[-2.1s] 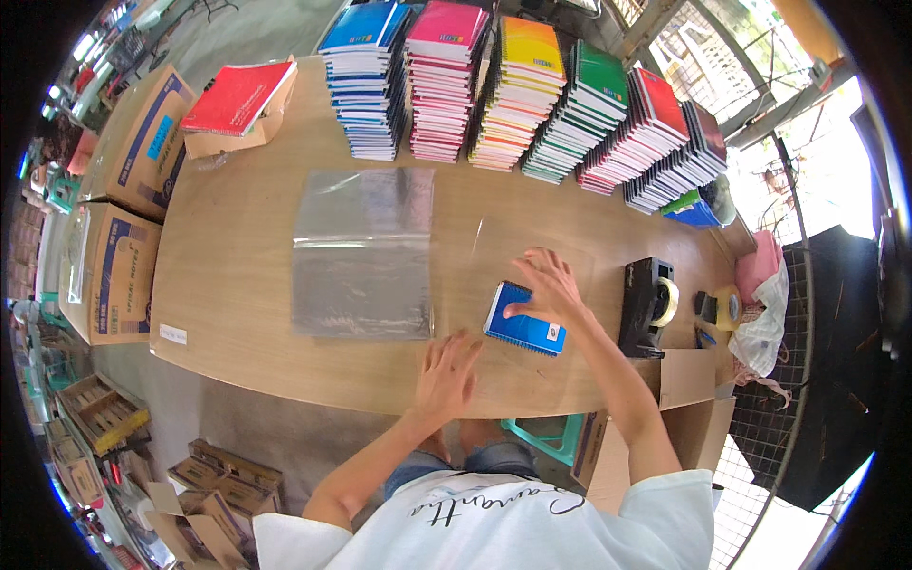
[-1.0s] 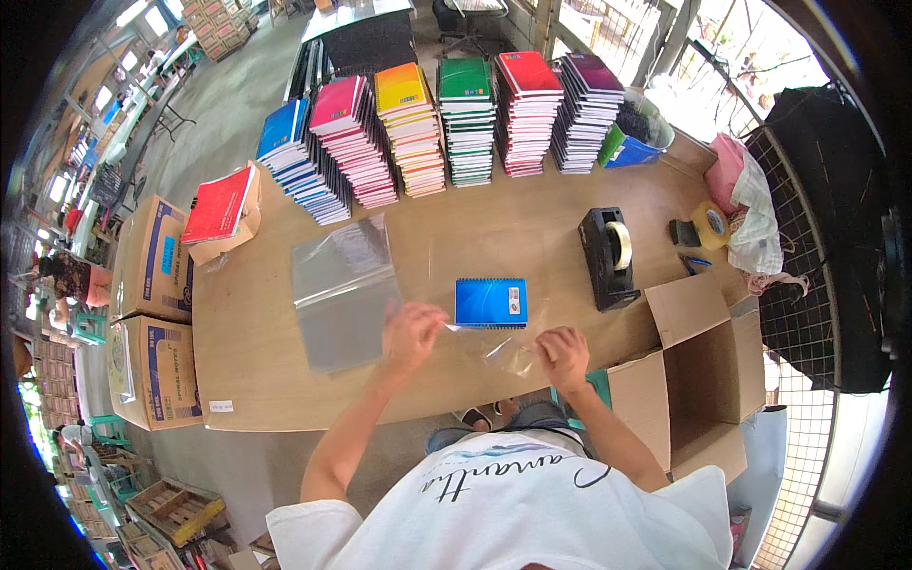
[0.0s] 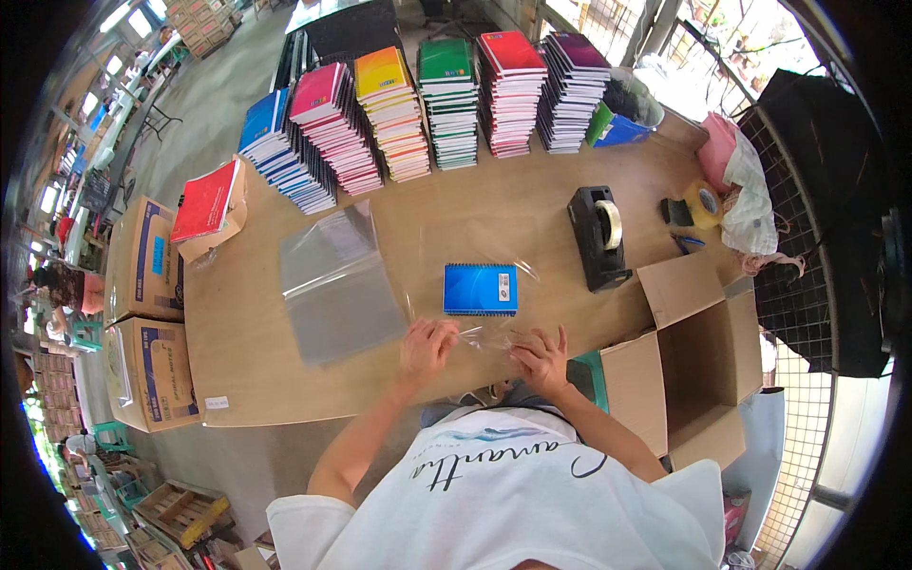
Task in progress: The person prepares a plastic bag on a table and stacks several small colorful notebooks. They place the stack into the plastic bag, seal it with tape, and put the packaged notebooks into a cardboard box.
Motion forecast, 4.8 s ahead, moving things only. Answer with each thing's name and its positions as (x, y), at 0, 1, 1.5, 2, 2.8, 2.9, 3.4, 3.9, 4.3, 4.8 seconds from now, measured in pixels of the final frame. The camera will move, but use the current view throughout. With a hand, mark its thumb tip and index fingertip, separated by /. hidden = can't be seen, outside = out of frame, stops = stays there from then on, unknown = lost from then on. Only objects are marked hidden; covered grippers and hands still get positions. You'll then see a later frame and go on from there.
clear plastic sheet: (479, 285) (476, 262) (471, 267) (475, 268) (479, 290) (481, 289) (479, 292) (488, 289) stops
left hand: (457, 344)/(458, 331) (514, 338)/(503, 300) (519, 340)/(504, 302) (511, 334)/(496, 297) (513, 334)/(492, 295) (511, 331)/(488, 292) (489, 333)/(478, 301) (471, 315)/(473, 301) stops
right hand: (519, 361)/(514, 350) (488, 220)/(496, 207) (470, 262)/(492, 270) (473, 233)/(472, 224) (486, 294)/(478, 292) (487, 295)/(478, 291) (481, 308)/(478, 293) (579, 286)/(621, 270) (610, 242)/(608, 251) (615, 277)/(613, 277)

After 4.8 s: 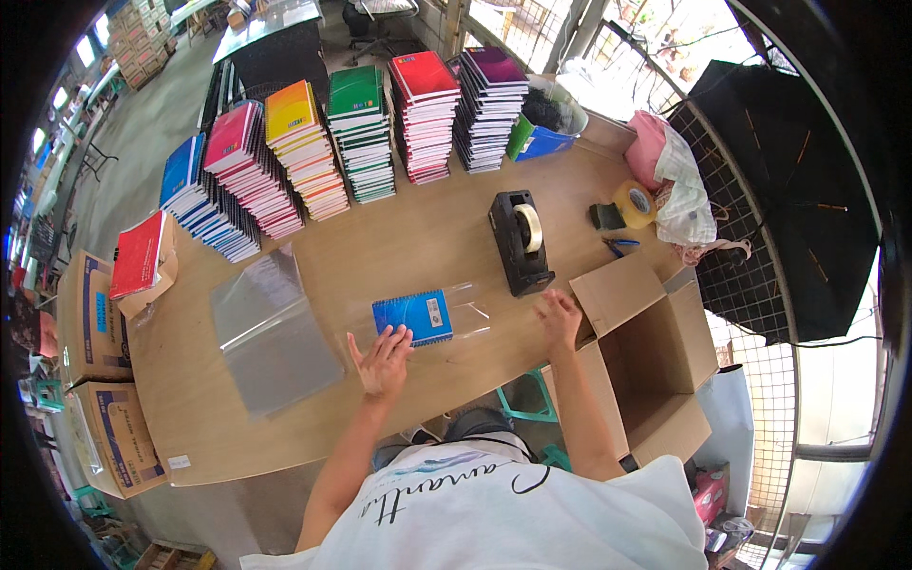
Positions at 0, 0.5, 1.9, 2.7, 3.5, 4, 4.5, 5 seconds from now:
clear plastic sheet: (420, 318) (424, 316) (423, 339) stops
left hand: (408, 349)/(408, 334) (415, 347)/(415, 331) (390, 371)/(388, 345) (389, 370)/(427, 345) (417, 304)/(407, 261) (417, 373)/(403, 348) (421, 332)/(389, 295) (419, 335)/(412, 331)
right hand: (550, 292)/(548, 293) (428, 325)/(451, 282) (459, 333)/(438, 326) (443, 326)/(428, 321) (414, 331)/(421, 254) (419, 333)/(423, 257) (423, 311)/(432, 249) (453, 332)/(448, 322)

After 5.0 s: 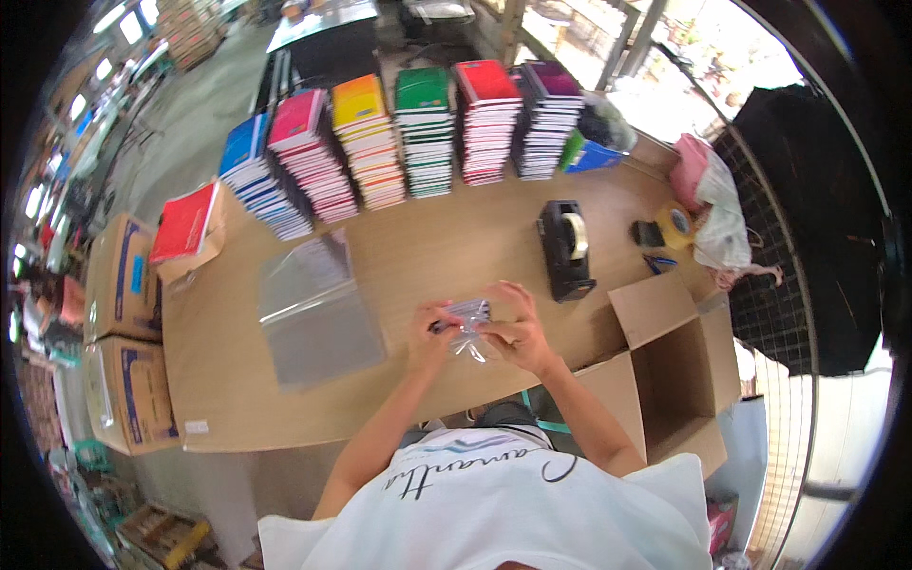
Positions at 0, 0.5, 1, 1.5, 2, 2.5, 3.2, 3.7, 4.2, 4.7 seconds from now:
stack of small notebooks with blue cover: (463, 319) (464, 320) (464, 319) (483, 318) (481, 325) (473, 321) (466, 331) (468, 334) (468, 325) (465, 322)
left hand: (461, 328)/(455, 323) (459, 324)/(455, 324) (464, 325)/(458, 327) (483, 331)/(476, 260) (452, 332)/(455, 280) (477, 347)/(453, 296) (443, 363)/(474, 332) (469, 357)/(467, 328) (474, 335)/(462, 331) (468, 328)/(463, 311)
right hand: (496, 326)/(492, 316) (588, 280)/(588, 289) (479, 323)/(482, 343) (469, 346)/(443, 343) (508, 338)/(506, 285) (482, 355)/(486, 289) (501, 319)/(489, 314) (474, 326)/(474, 262) (487, 292)/(483, 266) (479, 332)/(475, 323)

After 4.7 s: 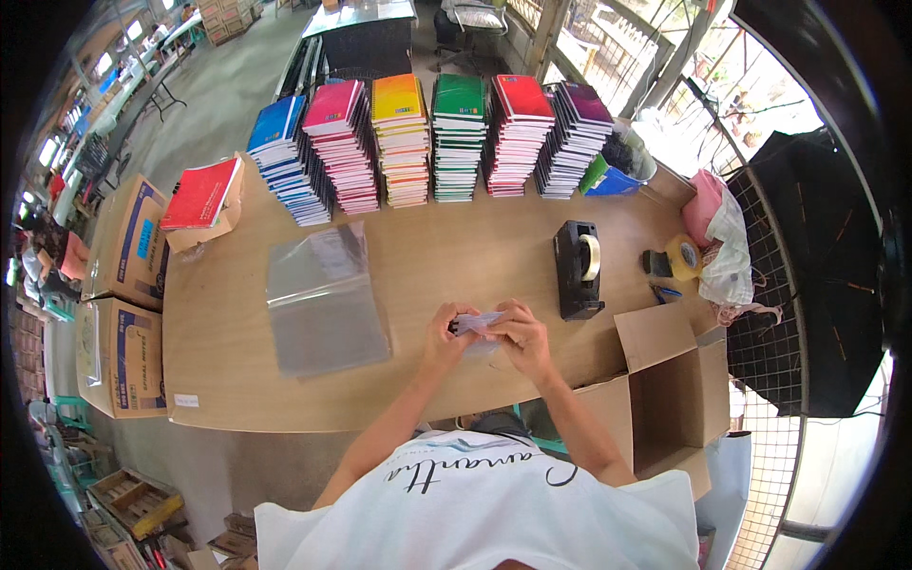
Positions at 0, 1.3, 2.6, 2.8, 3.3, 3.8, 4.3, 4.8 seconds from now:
stack of small notebooks with blue cover: (477, 328) (482, 334) (606, 403) (627, 386) (629, 375) (634, 404) stops
clear plastic sheet: (477, 329) (483, 337) (604, 404) (624, 387) (625, 376) (658, 374) hidden hidden
open cardboard box: (661, 396) (661, 396) (661, 396) (661, 396) (661, 396) (659, 413) (676, 438) (655, 411)
left hand: (478, 335)/(474, 317) (480, 333)/(479, 320) (566, 450)/(563, 456) (563, 465)/(554, 459) (598, 411)/(612, 394) (644, 321)/(634, 291) (626, 419)/(614, 415) (592, 483)/(587, 487)
right hand: (489, 340)/(486, 331) (490, 343)/(488, 365) (598, 408)/(598, 407) (611, 393)/(616, 397) (614, 380)/(615, 391) (655, 491)/(684, 501) (732, 480)/(740, 475) (718, 411)/(732, 396)

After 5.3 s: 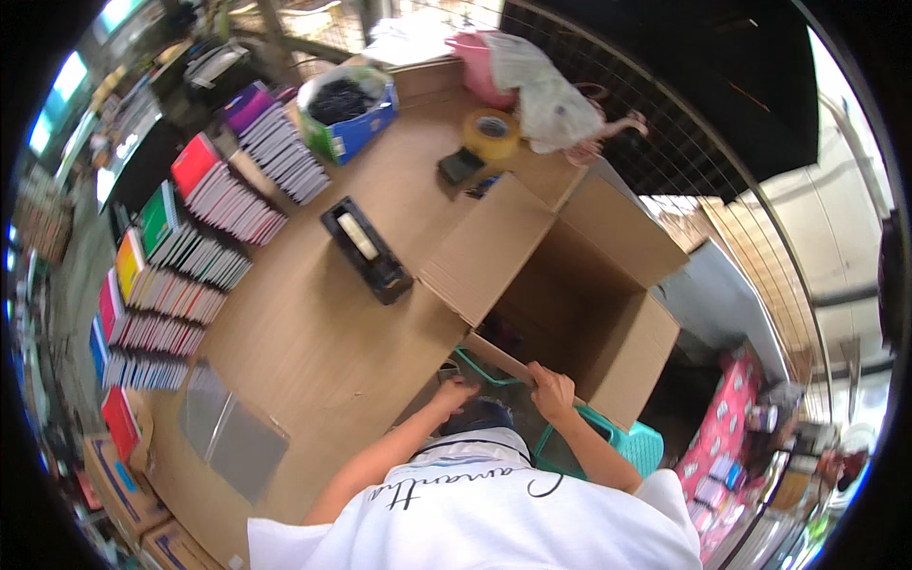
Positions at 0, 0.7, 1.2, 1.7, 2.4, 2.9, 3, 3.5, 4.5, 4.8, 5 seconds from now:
pile of clear plastic sheets: (231, 430) (231, 430) (237, 417) (267, 406) (305, 359) (250, 412) (236, 432) (225, 436) stops
clear plastic sheet: hidden hidden hidden hidden (311, 356) (223, 488) (202, 521) (294, 401) (332, 380) (339, 366) (333, 362)
left hand: (481, 388)/(470, 384) (182, 422)/(167, 416) (235, 437)/(214, 423) (270, 426)/(241, 410) (260, 403)/(248, 409) (186, 514)/(187, 513) (167, 536)/(167, 535) (230, 442)/(239, 419) (359, 474)/(342, 446) (342, 464)/(342, 442) (309, 451)/(308, 418)
right hand: (537, 388)/(535, 375) (294, 363)/(270, 344) (236, 378)/(229, 351) (273, 359)/(270, 327) (317, 301)/(308, 277) (244, 364)/(236, 339) (228, 388)/(217, 362) (291, 398)/(276, 357) (428, 418)/(385, 409) (435, 397)/(397, 402) (418, 323)/(405, 297)

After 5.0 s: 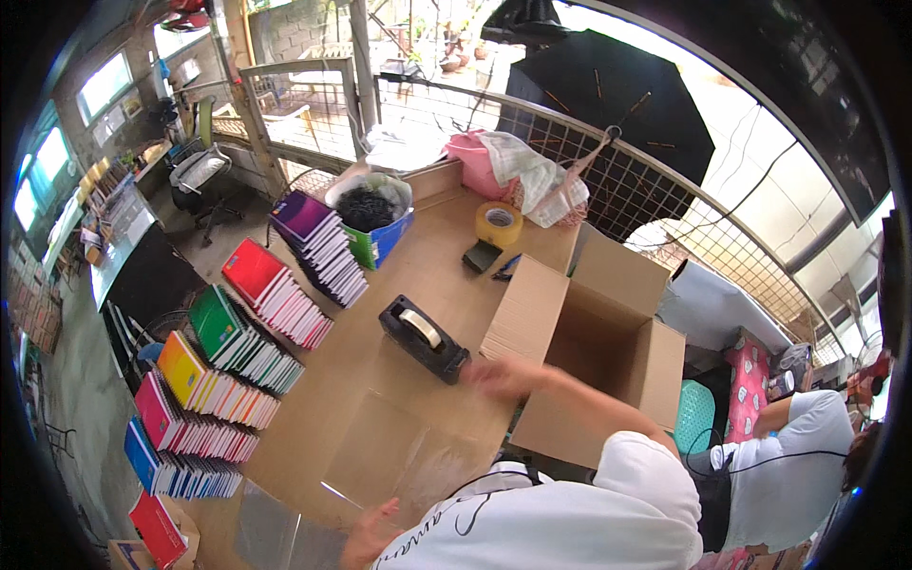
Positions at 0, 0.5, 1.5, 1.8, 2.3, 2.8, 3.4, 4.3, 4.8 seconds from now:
open black umbrella: (606, 135) (606, 135) (604, 79) (608, 100) (611, 108) (622, 105) (608, 116) stops
yellowish packing tape roll: (499, 224) (499, 224) (499, 224) (499, 224) (499, 224) (499, 224) (499, 224) (513, 228) (534, 236)
left hand: (404, 533)/(395, 503) (376, 432)/(358, 399) (430, 373)/(417, 338) (439, 376)/(433, 342) (557, 353)/(563, 325) (559, 256)/(557, 235) (551, 293)/(551, 264) (516, 250)/(522, 233) (533, 258)/(540, 242)
right hand: (485, 392)/(467, 374) (641, 128)/(630, 148) (564, 227)/(563, 213) (560, 242)/(566, 233) (564, 216)/(573, 220) (593, 188)/(596, 198) (575, 203)/(579, 207) (568, 199)/(577, 201) (563, 197)/(569, 199)

